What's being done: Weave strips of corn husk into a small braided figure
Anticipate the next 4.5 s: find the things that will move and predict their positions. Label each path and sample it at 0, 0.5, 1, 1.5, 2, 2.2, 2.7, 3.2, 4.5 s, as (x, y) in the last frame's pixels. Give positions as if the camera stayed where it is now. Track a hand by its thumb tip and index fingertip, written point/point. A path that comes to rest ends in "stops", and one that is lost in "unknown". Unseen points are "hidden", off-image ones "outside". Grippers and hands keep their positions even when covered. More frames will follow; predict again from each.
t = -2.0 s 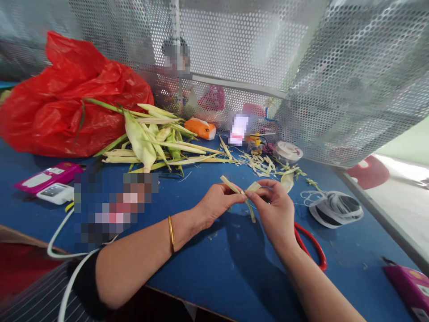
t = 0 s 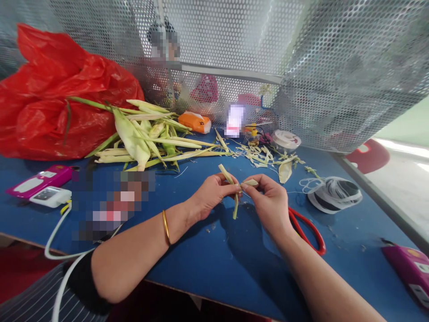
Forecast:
pale green corn husk figure: (237, 187) (237, 190) (230, 190) (232, 185) (227, 179) (226, 179) (232, 181) (234, 187) (238, 206)
thin white thread: hidden (246, 197) (243, 196) (244, 195) (240, 188) (240, 187) (242, 195) (246, 207) (242, 195)
left hand: (248, 188)/(240, 187) (247, 190)/(243, 191) (239, 191)/(238, 192) (238, 183)/(237, 187) (234, 177)/(232, 180) (233, 177)/(231, 181) (238, 180)/(238, 182) (245, 187)/(242, 190) (246, 209)/(243, 213)
right hand: (244, 183)/(244, 186) (245, 184)/(244, 187) (242, 189)/(233, 188) (259, 175)/(255, 173) (249, 188)/(247, 189) (252, 184)/(249, 187) (241, 182)/(246, 187) (238, 184)/(238, 187) (243, 191)/(247, 199)

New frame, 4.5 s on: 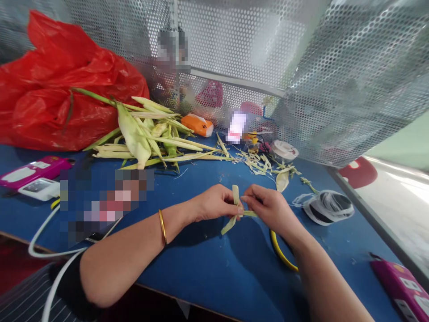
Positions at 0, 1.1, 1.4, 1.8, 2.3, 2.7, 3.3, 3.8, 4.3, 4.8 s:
pale green corn husk figure: (238, 212) (232, 188) (230, 191) (239, 210) (237, 190) (232, 188) (232, 198) (242, 212) (234, 189) (232, 191)
thin white thread: (242, 201) (236, 193) (240, 196) (245, 202) (242, 193) (239, 193) (240, 196) (246, 202) (240, 193) (238, 195)
left hand: (246, 215)/(242, 219) (237, 186)/(239, 189) (235, 192)/(236, 194) (253, 213)/(246, 213) (245, 190)/(246, 190) (242, 189)/(238, 187) (245, 200)/(240, 200) (252, 219)/(245, 204) (242, 190)/(240, 187) (241, 193)/(241, 196)
right hand: (243, 197)/(247, 205) (241, 196)/(237, 202) (238, 198)/(236, 207) (246, 192)/(249, 201) (242, 190)/(242, 199) (244, 194)/(241, 203) (248, 191)/(244, 198) (243, 195)/(250, 202) (239, 192)/(246, 202) (245, 187)/(243, 199)

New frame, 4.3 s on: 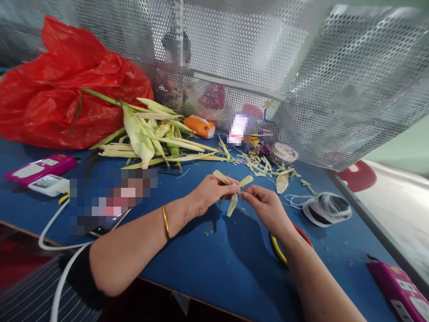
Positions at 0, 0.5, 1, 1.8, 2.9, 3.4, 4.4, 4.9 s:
pale green corn husk figure: (235, 189) (232, 190) (229, 188) (231, 209) stops
thin white thread: (241, 193) (239, 195) (235, 190) (231, 196) (233, 196) (235, 199) (234, 200) (230, 197)
left hand: (243, 190)/(241, 187) (241, 192)/(242, 196) (233, 192)/(235, 194) (220, 202)/(223, 205) (235, 208)/(235, 206) (238, 202)/(234, 203) (234, 203)/(232, 199) (226, 194)/(228, 195)
right hand: (240, 191)/(246, 202) (246, 187)/(244, 198) (242, 189)/(238, 199) (234, 200)/(231, 207) (234, 197)/(236, 204) (237, 202)/(232, 203) (238, 197)/(231, 193) (236, 199)/(229, 195)

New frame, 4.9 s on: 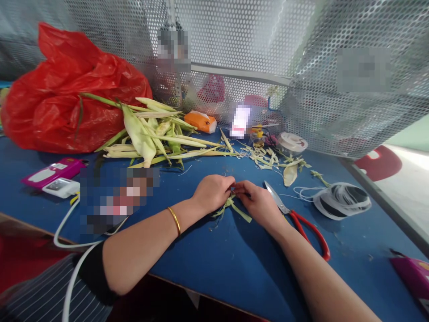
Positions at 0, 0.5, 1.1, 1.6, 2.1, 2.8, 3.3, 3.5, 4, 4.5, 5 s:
pale green corn husk figure: (230, 203) (230, 203) (230, 203) (230, 203) (231, 196) (224, 196) (225, 199) (225, 199) (226, 201) (227, 206) (223, 207)
left hand: (229, 189)/(232, 190) (234, 190)/(236, 192) (234, 189)/(236, 191) (234, 188)/(235, 189) (233, 184)/(235, 187) (225, 180)/(225, 185) (235, 183)/(232, 188) (232, 184)/(231, 191) (240, 188)/(232, 191) (238, 199)/(238, 199) (239, 191)/(236, 197)
right hand: (240, 194)/(232, 190) (238, 193)/(231, 192) (237, 192)/(235, 193) (236, 190)/(235, 194) (246, 190)/(244, 197) (240, 193)/(240, 198) (240, 193)/(239, 197) (240, 193)/(240, 198) (241, 192)/(242, 197) (237, 190)/(238, 194) (237, 190)/(236, 192)

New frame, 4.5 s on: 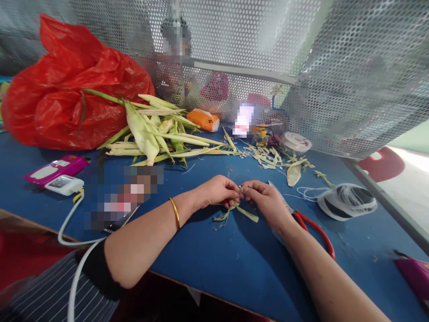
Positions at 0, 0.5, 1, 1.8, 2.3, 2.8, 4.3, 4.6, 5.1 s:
left hand: (242, 199)/(243, 199) (243, 190)/(240, 197) (244, 191)/(242, 194) (238, 192)/(239, 190) (235, 188)/(236, 190) (240, 188)/(241, 189) (238, 180)/(237, 183) (235, 185)/(236, 190) (241, 180)/(242, 184)
right hand: (242, 189)/(242, 193) (242, 189)/(240, 191) (242, 193)/(244, 198) (241, 195)/(236, 186) (242, 195)/(236, 187) (240, 191)/(238, 190) (243, 192)/(245, 196) (241, 193)/(244, 197) (237, 192)/(238, 195)

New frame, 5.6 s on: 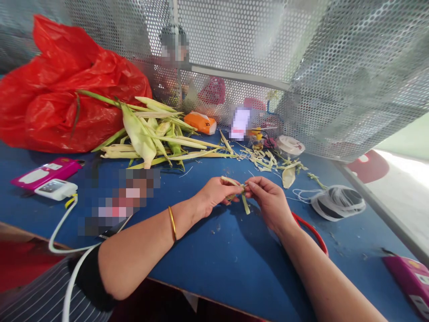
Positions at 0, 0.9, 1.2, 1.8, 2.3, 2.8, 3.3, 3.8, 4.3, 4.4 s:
pale green corn husk figure: (242, 190) (239, 190) (237, 190) (228, 180) (221, 171) (223, 173) (225, 174) (225, 176) (228, 174) (229, 172)
red and yellow handled scissors: (297, 220) (297, 220) (297, 220) (289, 218) (264, 212) (255, 201) (253, 203) (251, 204) (269, 191) (268, 190)
thin white thread: (249, 177) (246, 185) (245, 187) hidden hidden hidden hidden hidden hidden hidden
left hand: (245, 189)/(244, 188) (242, 189)/(242, 192) (241, 189)/(241, 193) (231, 179)/(233, 183) (227, 170)/(222, 176) unknown
right hand: (248, 183)/(247, 185) (253, 180)/(251, 182) (250, 181)/(250, 184) (301, 240)/(293, 220) (259, 224)/(258, 194) (252, 209)/(245, 199) (244, 210)/(239, 198) (241, 213)/(237, 204) (263, 195)/(254, 188) (268, 196)/(254, 189)

